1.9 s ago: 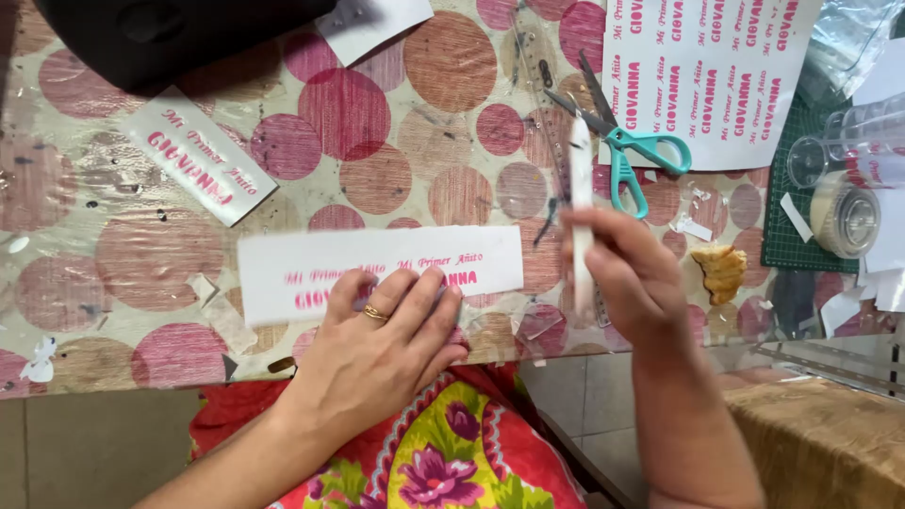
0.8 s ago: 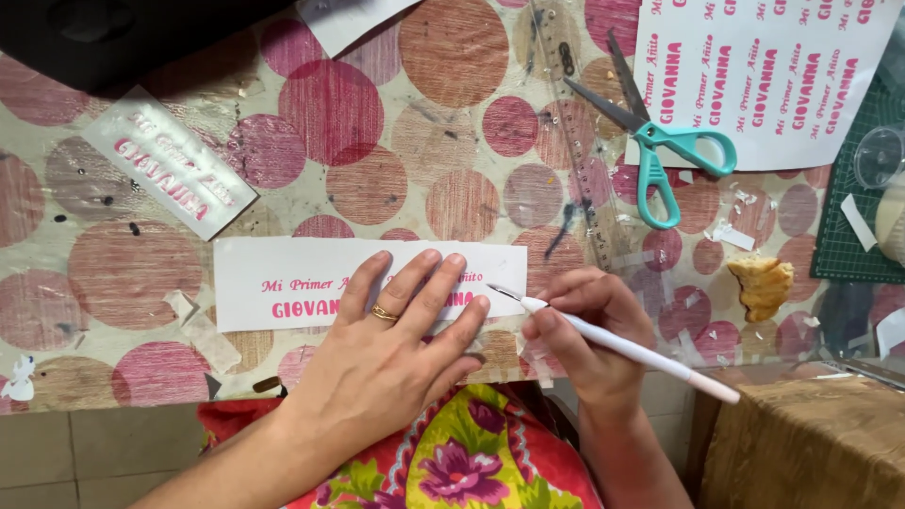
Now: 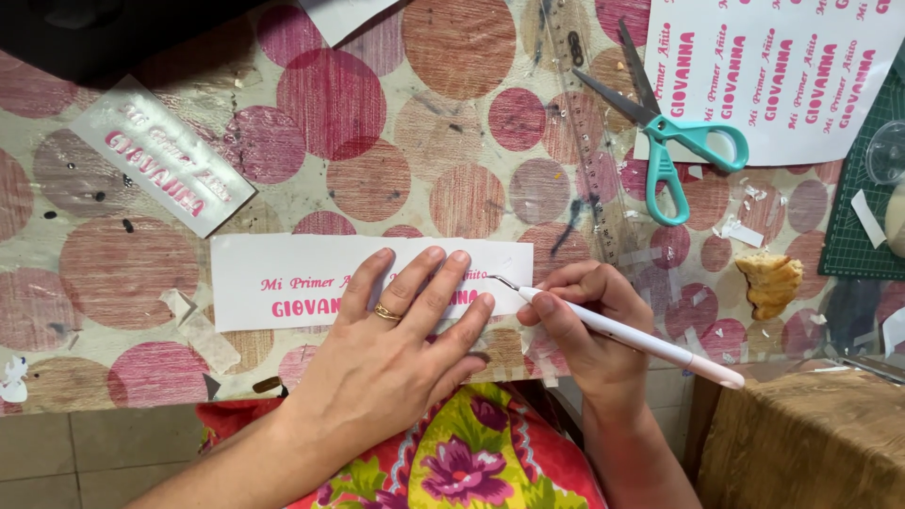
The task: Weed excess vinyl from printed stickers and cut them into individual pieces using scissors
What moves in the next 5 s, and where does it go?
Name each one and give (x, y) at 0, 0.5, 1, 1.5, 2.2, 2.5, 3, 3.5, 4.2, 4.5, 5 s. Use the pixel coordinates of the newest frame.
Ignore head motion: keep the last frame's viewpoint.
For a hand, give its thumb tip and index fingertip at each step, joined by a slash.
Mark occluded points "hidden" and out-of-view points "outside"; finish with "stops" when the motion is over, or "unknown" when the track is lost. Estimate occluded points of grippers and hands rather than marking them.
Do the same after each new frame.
white weeding hook tool: (622, 334) (622, 332) (644, 337) (606, 336) (600, 339) (606, 332) stops
left hand: (485, 361)/(485, 301) (486, 361)/(487, 301) (485, 355)/(485, 267) (457, 344)/(470, 294) (453, 342)/(463, 292) (453, 344)/(466, 293) (454, 344)/(465, 294) (451, 340)/(465, 295) (451, 340)/(465, 295) (456, 339)/(449, 284) (453, 324)/(456, 279)
right hand: (543, 298)/(561, 309) (542, 299)/(561, 307) (573, 299)/(574, 282) (502, 296)/(539, 306) (499, 297)/(533, 307) (505, 297)/(538, 307) (505, 297)/(538, 307) (502, 300)/(535, 306) stops

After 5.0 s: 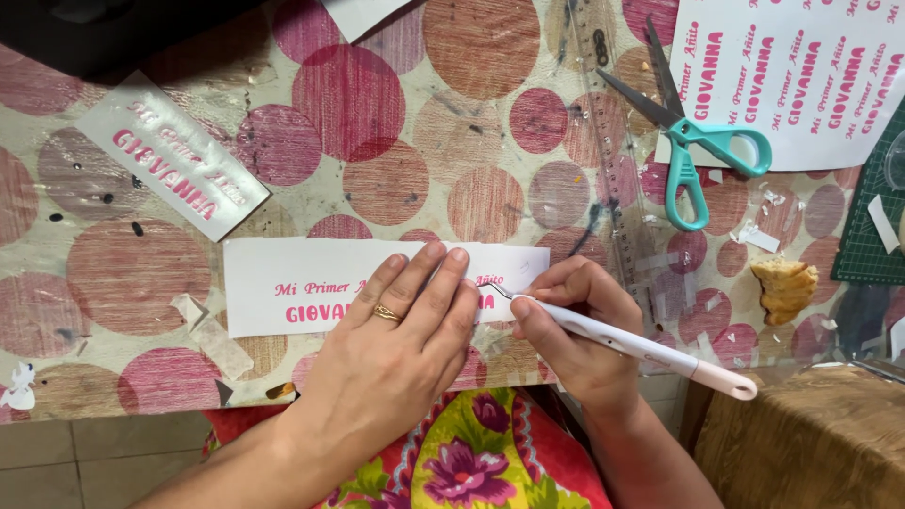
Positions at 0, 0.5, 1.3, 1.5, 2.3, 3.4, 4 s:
white weeding hook tool: (626, 341) (636, 338) (678, 491) (704, 470) (584, 451) (605, 392) (600, 378)
white sticker strip with two pink Giovanna labels: (386, 287) (388, 283) (387, 292) (387, 292) (382, 305) (404, 302) (409, 297)
left hand: (471, 333)/(475, 287) (462, 339)/(464, 293) (467, 454)/(466, 439) (412, 486)/(362, 477) (318, 421)/(298, 361) (413, 418)/(414, 357) (436, 403)/(442, 335)
right hand: (518, 304)/(548, 314) (526, 302)/(557, 314) (551, 461)/(584, 452) (591, 424)/(621, 417) (459, 402)/(483, 391) (498, 344)/(526, 347) (492, 332)/(527, 338)

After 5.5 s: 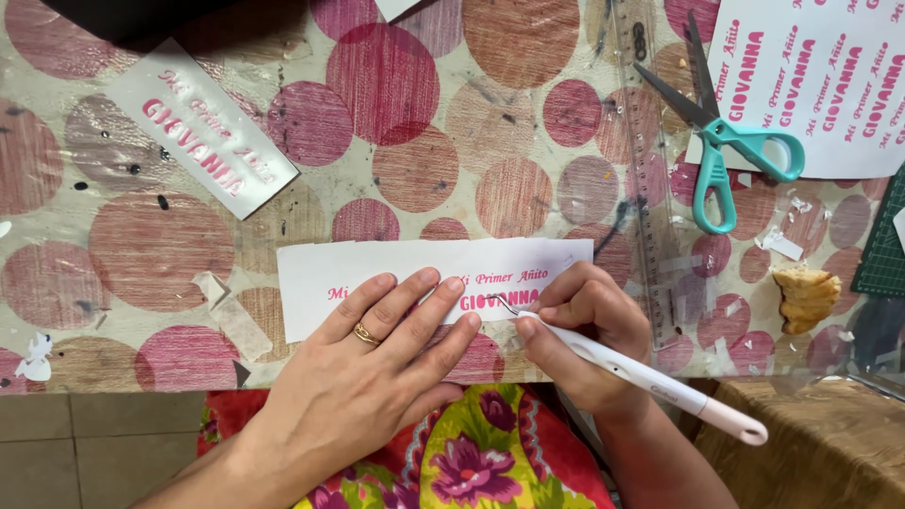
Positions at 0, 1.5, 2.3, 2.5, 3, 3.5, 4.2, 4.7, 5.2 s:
left hand: (461, 390)/(472, 322) (458, 394)/(474, 321) (464, 395)/(466, 324) (465, 396)/(475, 312) (463, 351)/(467, 340) (481, 394)/(477, 335) (478, 389)/(476, 326) stops
right hand: (520, 321)/(561, 331) (521, 324)/(559, 334) (525, 337)/(563, 345) (526, 329)/(559, 334) (532, 342)/(565, 345) (527, 328)/(561, 338) (523, 328)/(561, 338) (520, 330)/(559, 341) (525, 336)/(563, 346)

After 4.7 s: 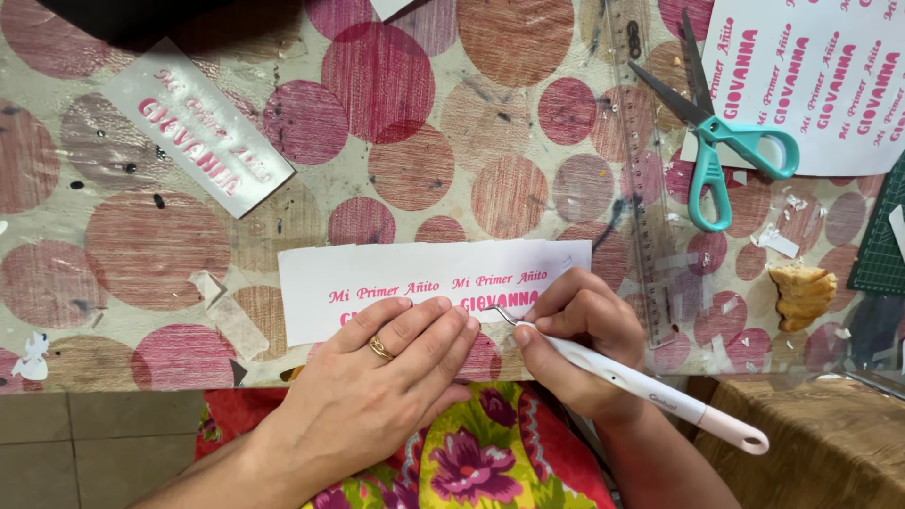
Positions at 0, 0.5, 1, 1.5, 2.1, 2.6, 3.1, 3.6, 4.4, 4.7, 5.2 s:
white weeding hook tool: (633, 380) (644, 380) (641, 386) (660, 382) (656, 411) (650, 378) (635, 387) (646, 378) (653, 373) (665, 369) (675, 367)
left hand: (476, 389)/(473, 324) (476, 389)/(473, 325) (476, 386)/(473, 327) (483, 380)/(487, 323) (513, 390)/(494, 332) (478, 423)/(508, 410) (466, 366)/(487, 331) (473, 370)/(484, 331) (478, 352)/(488, 326) (493, 321)/(499, 302) (496, 316)/(498, 289)
right hand: (517, 328)/(555, 338) (521, 333)/(559, 343) (516, 342)/(557, 353) (542, 327)/(577, 339) (541, 390)/(569, 383) (538, 326)/(574, 331) (527, 329)/(562, 334) (532, 329)/(571, 336) (539, 325)/(576, 332) (550, 326)/(584, 334) (563, 323)/(593, 331)

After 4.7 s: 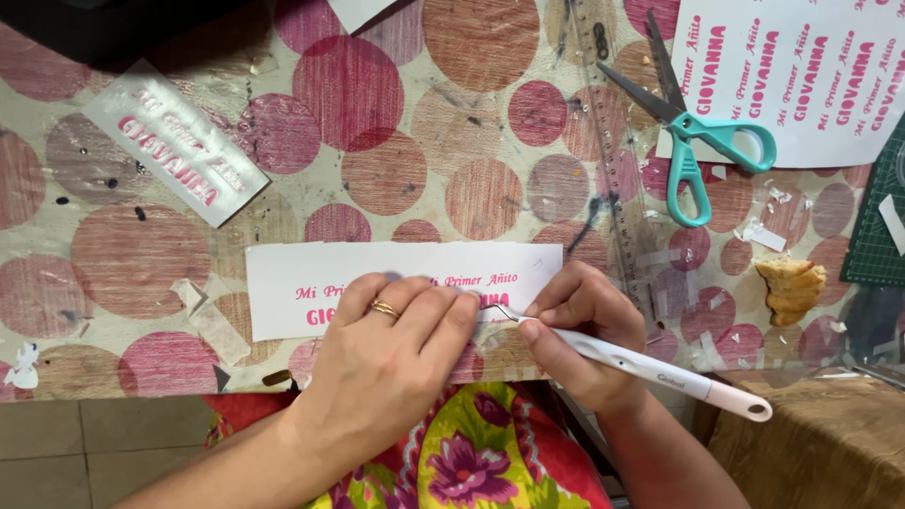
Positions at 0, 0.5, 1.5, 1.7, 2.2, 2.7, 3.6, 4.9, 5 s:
white weeding hook tool: (636, 363) (647, 361) (656, 376) (654, 375) (646, 384) (657, 373) (657, 371) (716, 390) (735, 407)
left hand: (464, 319)/(471, 300) (469, 314)/(472, 288) (476, 381)/(519, 356) (489, 364)/(505, 321) (491, 367)/(503, 315) (494, 369)/(502, 318) (499, 365)/(502, 318) (125, 389)/(159, 438) (105, 452)/(118, 458)
right hand: (524, 323)/(557, 331) (536, 320)/(567, 328) (548, 324)/(581, 331) (546, 322)/(581, 328) (542, 325)/(575, 332) (549, 321)/(584, 327) (548, 321)/(584, 328) (622, 324)/(664, 333) (646, 330)/(690, 343)

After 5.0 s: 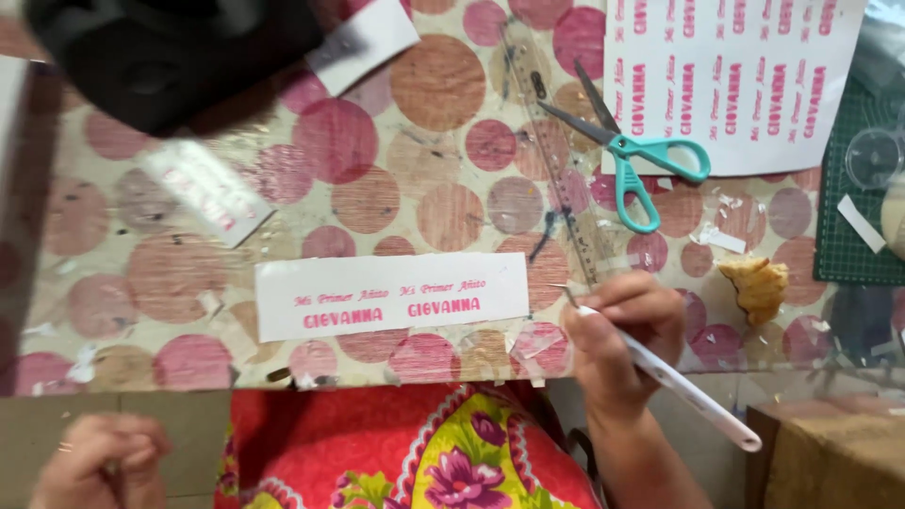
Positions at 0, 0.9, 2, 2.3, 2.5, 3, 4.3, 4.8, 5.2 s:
white weeding hook tool: (662, 372) outside (560, 294) (539, 313) (545, 314) (548, 318) (534, 312) stops
white sticker strip with two pink Giovanna labels: (392, 293) (392, 293) (392, 293) (392, 293) (392, 293) (392, 293) (374, 290) stops
left hand: (140, 439)/(149, 448) (182, 457)/(171, 449) (170, 432)/(170, 421) (185, 436)/(185, 418) (190, 436)/(193, 410) (178, 449)/(179, 429) (387, 350)/(399, 324) (385, 351)/(399, 321) (383, 351)/(404, 318)
right hand: (583, 311)/(620, 319) (675, 485)/outside (468, 290)/(487, 288) (453, 310)/(471, 303) (457, 311)/(474, 301) (456, 313)/(474, 303) (445, 310)/(459, 299) (445, 313)/(457, 304) (450, 315)/(461, 304)

